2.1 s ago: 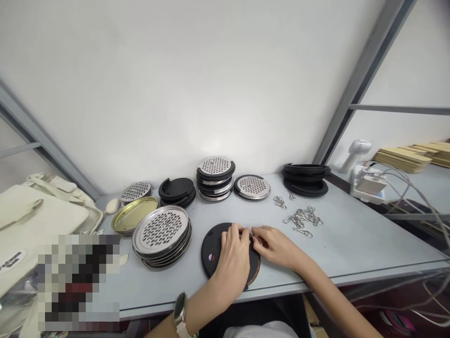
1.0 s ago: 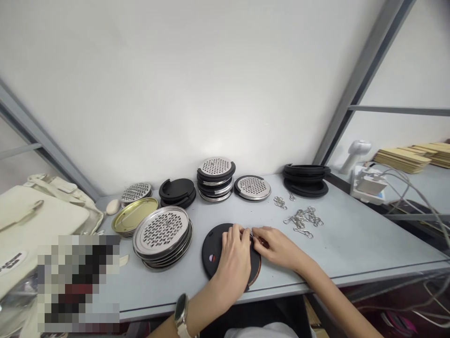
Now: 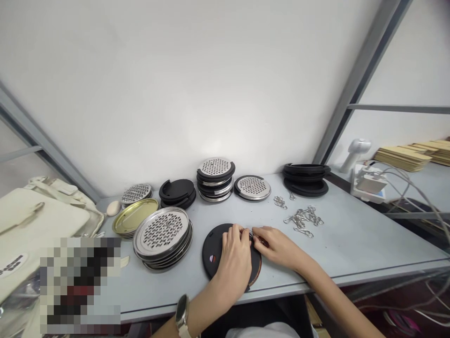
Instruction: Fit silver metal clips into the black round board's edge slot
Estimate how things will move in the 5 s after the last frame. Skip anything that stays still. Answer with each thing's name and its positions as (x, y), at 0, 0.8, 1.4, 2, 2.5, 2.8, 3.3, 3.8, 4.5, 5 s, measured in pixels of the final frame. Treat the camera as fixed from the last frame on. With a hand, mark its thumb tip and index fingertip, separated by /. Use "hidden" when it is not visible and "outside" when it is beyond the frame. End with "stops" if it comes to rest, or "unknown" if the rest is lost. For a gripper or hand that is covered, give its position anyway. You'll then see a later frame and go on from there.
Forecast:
right hand: (254, 238)/(260, 247) (254, 235)/(255, 244) (253, 235)/(257, 246) (253, 235)/(254, 244) (253, 235)/(255, 244) (253, 235)/(254, 244) stops

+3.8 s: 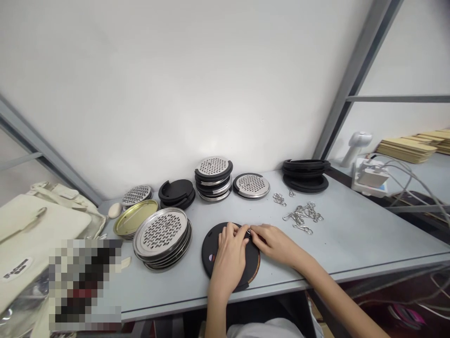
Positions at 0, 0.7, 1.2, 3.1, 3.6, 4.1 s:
left hand: (245, 239)/(253, 226) (245, 238)/(254, 230) (245, 238)/(255, 230) outside unknown

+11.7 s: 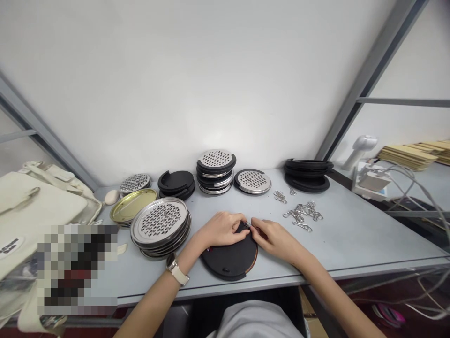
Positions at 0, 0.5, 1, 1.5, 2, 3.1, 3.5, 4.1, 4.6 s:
right hand: (254, 230)/(258, 237) (253, 229)/(259, 237) (254, 227)/(260, 235) (253, 229)/(254, 235) (253, 230)/(256, 235) (253, 224)/(255, 232) (249, 223)/(250, 230) (252, 226)/(255, 235) (252, 227)/(256, 235)

